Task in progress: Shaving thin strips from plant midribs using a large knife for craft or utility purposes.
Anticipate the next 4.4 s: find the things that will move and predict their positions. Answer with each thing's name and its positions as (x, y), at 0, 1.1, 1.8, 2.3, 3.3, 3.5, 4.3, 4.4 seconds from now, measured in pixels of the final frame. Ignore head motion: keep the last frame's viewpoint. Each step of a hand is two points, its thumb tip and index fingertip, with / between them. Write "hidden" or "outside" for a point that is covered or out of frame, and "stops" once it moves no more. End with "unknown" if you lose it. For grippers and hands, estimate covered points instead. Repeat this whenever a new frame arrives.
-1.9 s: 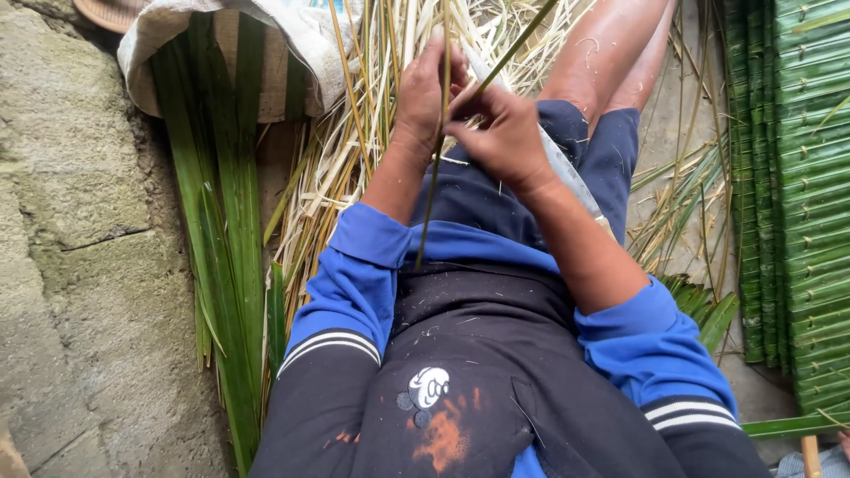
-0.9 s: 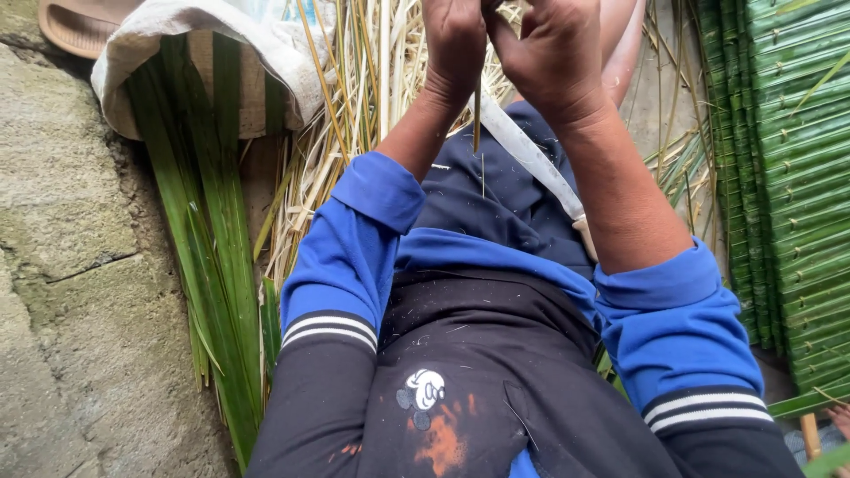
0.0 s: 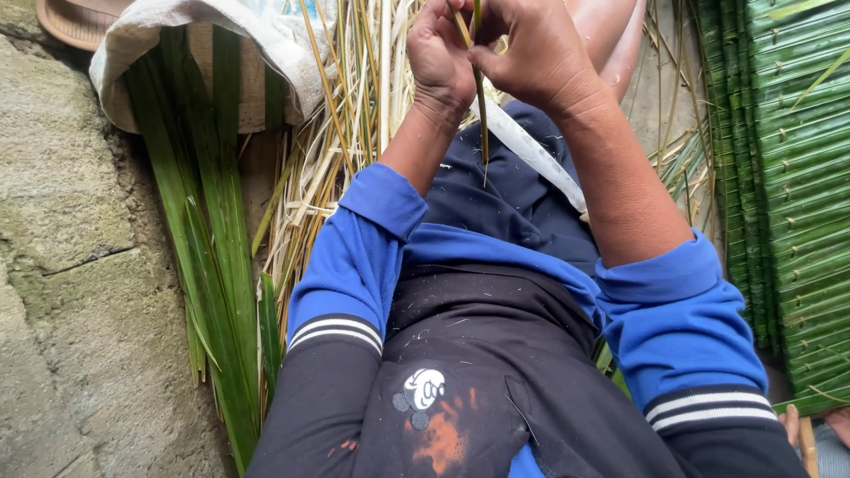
thin yellow-brown midrib strip: (467, 37) (463, 45) (453, 71) (462, 72) (461, 73) (461, 74) (395, 48) (365, 54)
thin green peeled strip: (478, 16) (480, 31) (488, 37) (509, 41) (600, 85) (595, 93) (778, 107) (752, 118)
left hand: (440, 1)/(456, 15) (443, 21)/(471, 59) (446, 50)/(456, 55) (459, 51)/(463, 68) (455, 48)/(463, 61) (455, 48)/(463, 71) (390, 21)/(403, 22) (359, 25)/(370, 23)
right hand: (480, 57)/(479, 37) (480, 100)/(467, 77) (483, 115)/(479, 107) (492, 129)/(491, 120) (527, 197)/(521, 188) (536, 213)/(533, 209) (773, 121)/(756, 106) (742, 146)/(727, 131)

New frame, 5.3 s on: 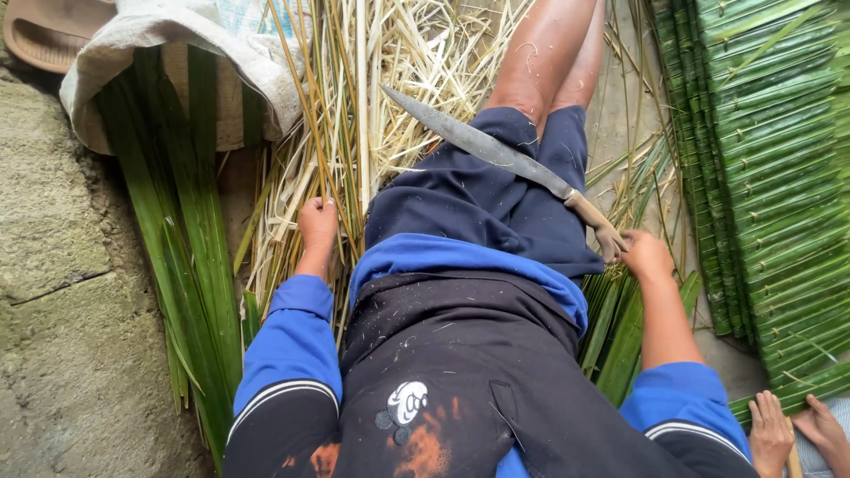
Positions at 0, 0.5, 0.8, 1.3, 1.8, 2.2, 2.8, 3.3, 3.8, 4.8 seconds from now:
large knife with carved wooden handle: (509, 158) (509, 158) (509, 158) (509, 158) (509, 158) (516, 158) (497, 129) (443, 167) (455, 132) (468, 86)
long pale midrib stick: hidden hidden hidden hidden (363, 75) (358, 64) (399, 82) (445, 93) (445, 126) (469, 126)
left hand: (331, 203)/(330, 205) (329, 205)/(330, 208) (323, 204)/(323, 204) (306, 207)/(305, 204) (376, 182)/(359, 166) (361, 166)/(354, 152) (394, 128)/(406, 140) (426, 85)/(442, 83) (427, 29)/(440, 32) (458, 33)/(464, 28)
right hand: (623, 250)/(623, 236) (605, 328)/(606, 338) (609, 363)/(608, 375) (626, 353)/(635, 361) (597, 182)/(600, 172) (538, 185)/(549, 163) (504, 174)/(520, 167) (444, 208)/(455, 204) (485, 159)/(492, 180) (478, 98)/(482, 129)

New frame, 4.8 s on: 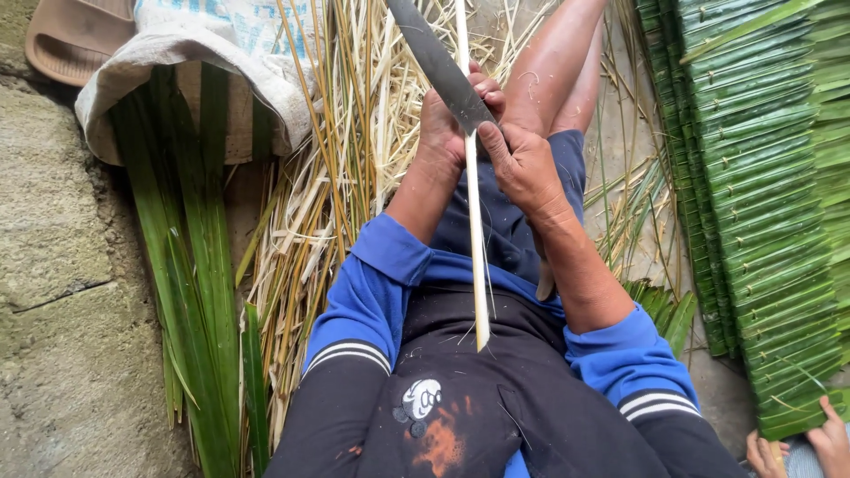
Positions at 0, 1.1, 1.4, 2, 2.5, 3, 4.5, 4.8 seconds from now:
large knife with carved wooden handle: (473, 117) (450, 135) (443, 142) (439, 147) (444, 160) (458, 155) (448, 133) (430, 161)
long pale midrib stick: (471, 153) (452, 148) (448, 142) (441, 114) (442, 117) (449, 103) (448, 71) (428, 82)
left hand: (464, 68)/(470, 63) (443, 66)/(454, 66) (432, 64)/(451, 64) (430, 57)/(444, 62) (435, 53)/(448, 58) (435, 45)/(452, 45) (439, 50)/(446, 77) (417, 36)/(428, 59)
right hand: (484, 129)/(486, 157) (469, 144)/(480, 179) (465, 156)/(474, 191) (464, 159)/(477, 200) (466, 163)/(481, 216) (454, 181)/(478, 185) (472, 138)/(457, 141) (459, 166)/(454, 183)

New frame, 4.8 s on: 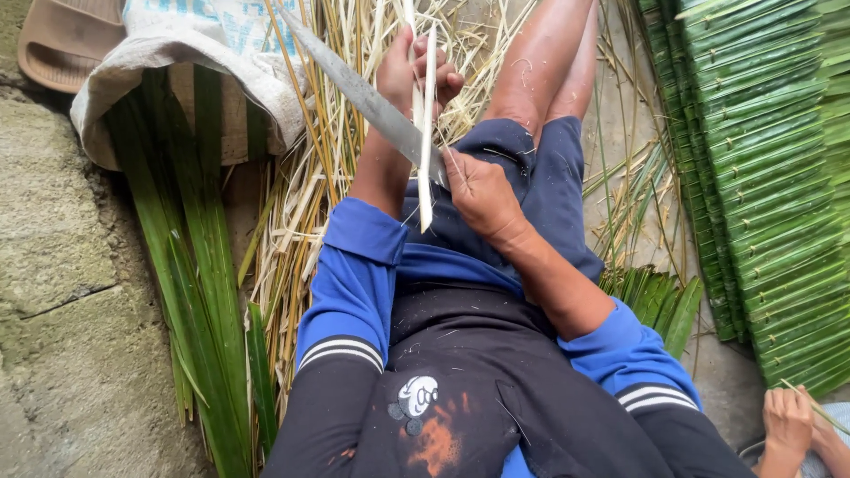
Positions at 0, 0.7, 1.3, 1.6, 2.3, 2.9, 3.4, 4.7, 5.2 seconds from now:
large knife with carved wooden handle: (422, 154) (407, 177) (486, 119) (479, 105) (413, 98) (400, 118) (385, 164) (425, 164) (416, 164)
long pale midrib stick: (416, 73) (379, 86) (362, 95) (359, 96) (371, 157) (383, 177) (390, 150) (418, 179) (411, 179)
bunch of long green palm leaves: (197, 276) (197, 276) (197, 276) (197, 276) (197, 276) (197, 276) (197, 276) (197, 263) (201, 259)
left hand: (401, 25)/(413, 49) (382, 32)/(391, 39) (355, 118)/(374, 120) (360, 177)/(370, 192) (337, 363)/(332, 360) (326, 372)/(325, 357) (234, 266)/(203, 263) (214, 297)/(172, 302) (235, 280)/(188, 283)
right hand: (447, 158)/(444, 176) (444, 180)/(450, 215) (485, 145)/(498, 148) (472, 115)/(481, 120) (409, 53)/(401, 98) (396, 110)/(402, 121) (377, 159)/(394, 183) (418, 165)/(428, 178) (413, 164)/(420, 180)

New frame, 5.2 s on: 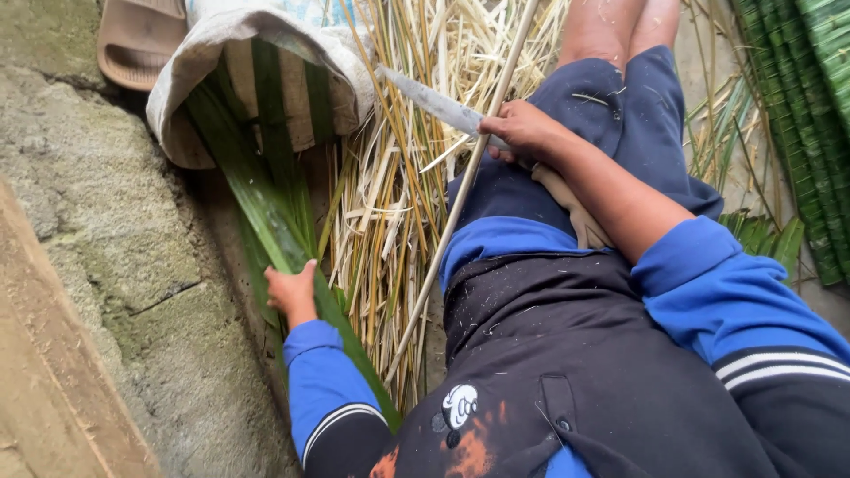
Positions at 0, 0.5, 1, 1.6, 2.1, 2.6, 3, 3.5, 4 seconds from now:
long pale midrib stick: (481, 146) (484, 147) (484, 146) (484, 143) (486, 146) (477, 147) (467, 150) stops
bunch of long green palm leaves: (284, 246) (277, 238) (311, 241) (320, 231) (326, 228) (298, 259) (332, 241) (339, 236) (320, 239)
left hand: (314, 263)/(273, 268) (310, 244)/(236, 247) (334, 250)/(304, 247) (339, 240)/(309, 230) (346, 241)/(313, 229) (322, 310)/(286, 295) (347, 294)/(323, 262) (376, 296)/(321, 266) (317, 244)/(289, 239)
right hand: (482, 130)/(492, 146) (485, 128)/(490, 139) (481, 127)/(490, 139) (484, 130)/(489, 141) (484, 130)/(491, 139) (477, 124)/(487, 135) (475, 119)/(477, 132) stops

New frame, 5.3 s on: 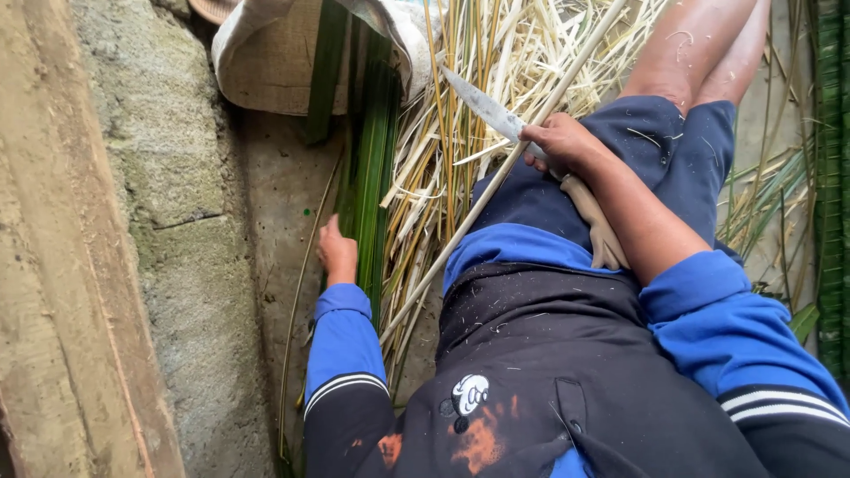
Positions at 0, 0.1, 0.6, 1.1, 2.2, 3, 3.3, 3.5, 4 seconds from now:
large knife with carved wooden handle: (529, 138) (529, 139) (530, 136) (532, 136) (532, 134) (550, 123) (554, 124) (539, 123) (534, 123)
long pale midrib stick: (513, 157) (513, 157) (513, 157) (515, 158) (514, 155) (554, 95) (555, 95) (513, 129) (443, 167)
bunch of long green palm leaves: (365, 212) (360, 214) (352, 221) (347, 221) (357, 224) (346, 195) (327, 214) (316, 274) (256, 262)
left hand: (341, 241)/(337, 217) (358, 241)/(346, 221) (358, 250)/(332, 219) (364, 247)/(325, 222) (372, 244)/(331, 225) (352, 227)/(344, 213) (339, 290)/(337, 276) (326, 333)/(325, 316) (290, 332)/(280, 298)
right hand: (520, 138)/(527, 159) (519, 138)/(526, 159) (524, 138)/(528, 154) (526, 137)/(531, 155) (524, 133)/(529, 149) (542, 110)/(540, 128) (544, 115)/(540, 132) (531, 120)/(538, 141) (555, 113)/(557, 114)

